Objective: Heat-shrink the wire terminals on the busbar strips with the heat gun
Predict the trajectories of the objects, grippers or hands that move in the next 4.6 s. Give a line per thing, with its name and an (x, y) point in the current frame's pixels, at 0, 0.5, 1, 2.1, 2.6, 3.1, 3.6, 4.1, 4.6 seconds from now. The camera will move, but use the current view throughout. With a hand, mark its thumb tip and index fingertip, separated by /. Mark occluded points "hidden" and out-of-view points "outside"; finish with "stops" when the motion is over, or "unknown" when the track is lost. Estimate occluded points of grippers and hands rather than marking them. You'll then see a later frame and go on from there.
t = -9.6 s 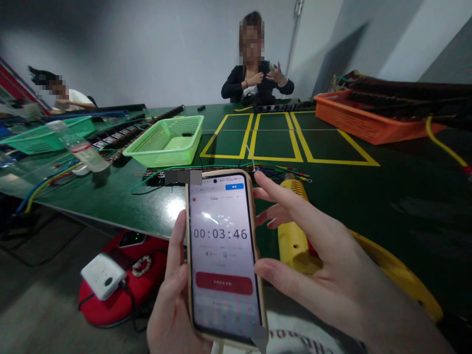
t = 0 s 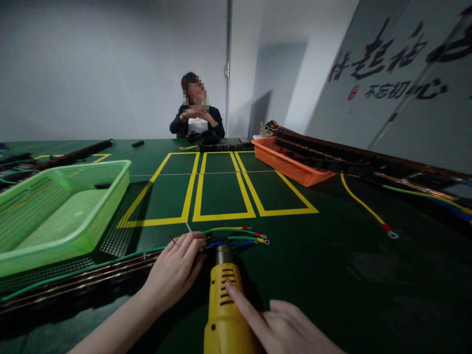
yellow heat gun: (229, 325) (263, 330) (297, 328) outside outside outside outside outside outside
right hand: (257, 345)/(232, 288) (317, 353)/(262, 283) (344, 337)/(292, 278) (263, 349)/(217, 284) (268, 347)/(227, 292) (296, 344)/(251, 278) (331, 330)/(281, 268) (289, 340)/(242, 278) outside/(248, 306)

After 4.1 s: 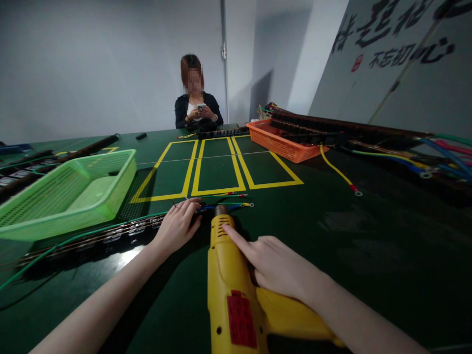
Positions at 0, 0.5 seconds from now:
yellow heat gun: (237, 295) (215, 298)
right hand: (260, 263)/(225, 224) (229, 277)/(224, 234)

